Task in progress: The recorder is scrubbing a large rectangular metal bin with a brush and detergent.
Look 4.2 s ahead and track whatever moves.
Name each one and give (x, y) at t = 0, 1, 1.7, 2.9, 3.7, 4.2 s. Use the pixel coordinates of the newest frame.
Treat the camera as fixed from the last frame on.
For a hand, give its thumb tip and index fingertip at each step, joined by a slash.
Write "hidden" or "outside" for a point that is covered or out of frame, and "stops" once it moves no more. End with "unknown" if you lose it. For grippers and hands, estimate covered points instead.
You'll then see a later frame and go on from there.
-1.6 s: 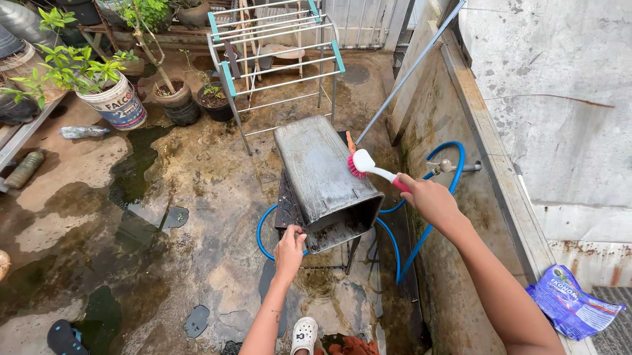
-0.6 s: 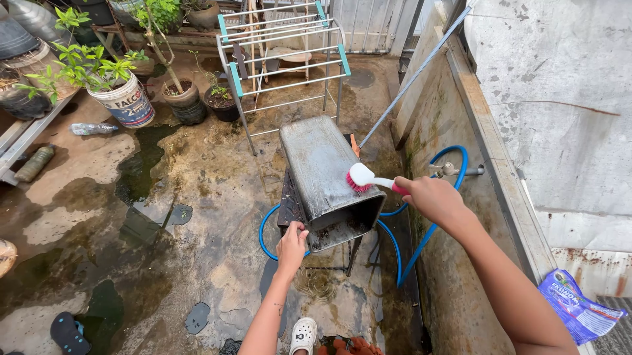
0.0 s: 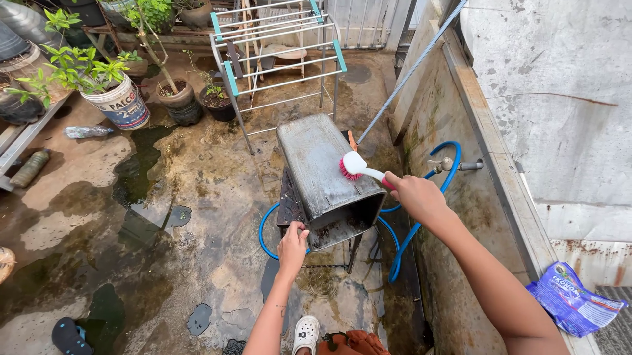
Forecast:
white and pink scrub brush: (371, 173) (370, 180) (375, 185) (364, 187) (375, 195) (375, 195)
right hand: (392, 194)/(392, 181) (391, 192)/(387, 180) (399, 199)/(395, 189) (384, 219)/(382, 200) (396, 222)/(396, 206) (396, 223)/(394, 203)

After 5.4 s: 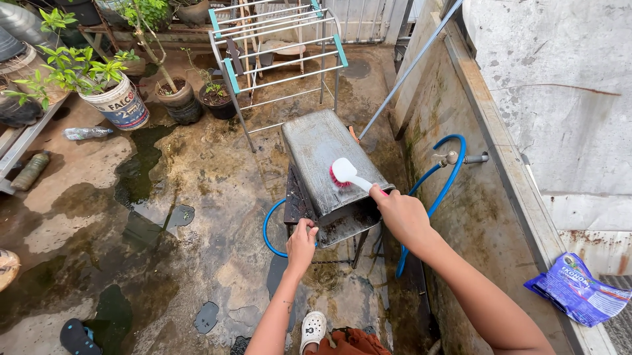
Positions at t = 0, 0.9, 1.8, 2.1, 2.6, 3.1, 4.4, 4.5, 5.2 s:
white and pink scrub brush: (358, 181) (341, 183) (341, 186) (341, 184) (336, 169) (329, 186) (315, 197) (321, 204) (321, 207)
right hand: (383, 204)/(378, 194) (369, 197)/(359, 186) (366, 204)/(363, 196) (369, 197)/(360, 187) (363, 188)/(352, 171) (358, 195)/(348, 188) (336, 204)/(330, 194) (345, 212)/(339, 205) (348, 212)/(343, 207)

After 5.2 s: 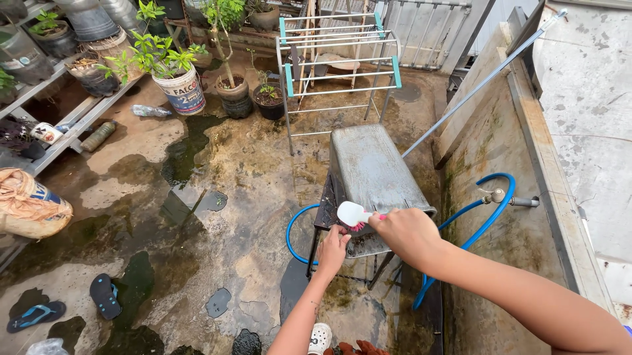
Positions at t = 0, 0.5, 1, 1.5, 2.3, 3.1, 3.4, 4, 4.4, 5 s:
white and pink scrub brush: (363, 217) (371, 165) (389, 182) (356, 124) (381, 125) (394, 131) (364, 150) (380, 156) (367, 167) (366, 180)
right hand: (390, 227)/(386, 221) (389, 181)/(388, 174) (408, 198)/(411, 190) (366, 134)/(368, 131) (389, 134)/(393, 131) (402, 140)/(404, 137) (379, 167)/(377, 152) (394, 173)/(395, 161) (386, 187)/(381, 169) (390, 198)/(384, 183)

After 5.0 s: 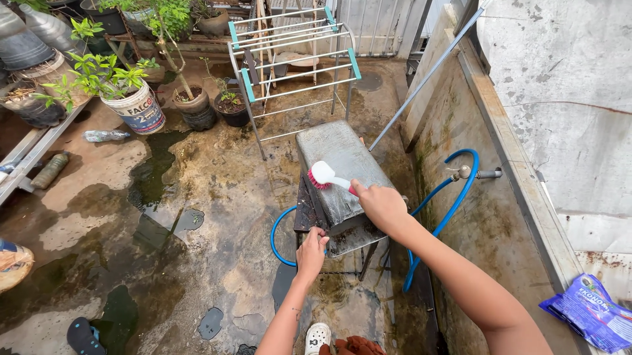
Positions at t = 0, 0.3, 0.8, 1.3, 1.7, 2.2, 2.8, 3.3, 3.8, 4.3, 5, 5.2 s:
white and pink scrub brush: (339, 181) (385, 162) (395, 193) (380, 233) (425, 219) (398, 226) (378, 232) (360, 242) (419, 226) (393, 232) (413, 231) (411, 233)
right hand: (365, 195)/(357, 181) (403, 176)/(400, 165) (418, 220)/(414, 194) (401, 271)/(402, 244) (434, 256)/(442, 233) (414, 264)/(419, 238) (398, 271)/(400, 243) (380, 279)/(381, 252) (422, 262)/(434, 242) (404, 267)/(411, 245) (409, 262)/(420, 249) (405, 262)/(416, 250)

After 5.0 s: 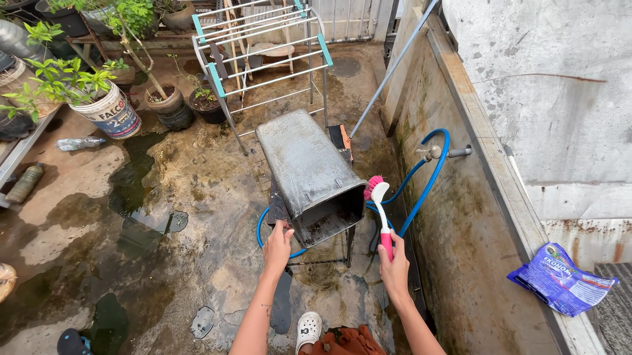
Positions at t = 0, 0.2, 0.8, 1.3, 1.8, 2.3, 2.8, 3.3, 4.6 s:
white and pink scrub brush: (382, 215) (381, 217) (381, 216) (392, 200) (373, 169) (372, 168) (373, 167) (373, 168) (359, 177)
right hand: (380, 246)/(390, 232) (377, 246)/(387, 233) (377, 245)/(387, 234) (398, 233)/(405, 214) (395, 190)/(395, 172) (390, 192)/(389, 171) (388, 194)/(389, 168) (402, 181)/(404, 180) (373, 206)/(392, 190)

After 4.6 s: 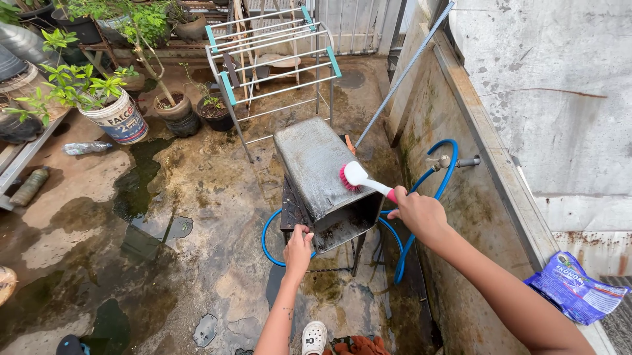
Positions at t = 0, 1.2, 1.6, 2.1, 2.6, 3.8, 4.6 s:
white and pink scrub brush: (374, 185) (370, 182) (372, 189) (351, 198) (345, 202) (343, 204) (341, 222)
right hand: (388, 214)/(408, 199) (384, 196)/(396, 191) (389, 200)/(401, 195) (369, 213)/(380, 203) (363, 218)/(375, 209) (363, 223)/(373, 214) (364, 245)/(377, 234)

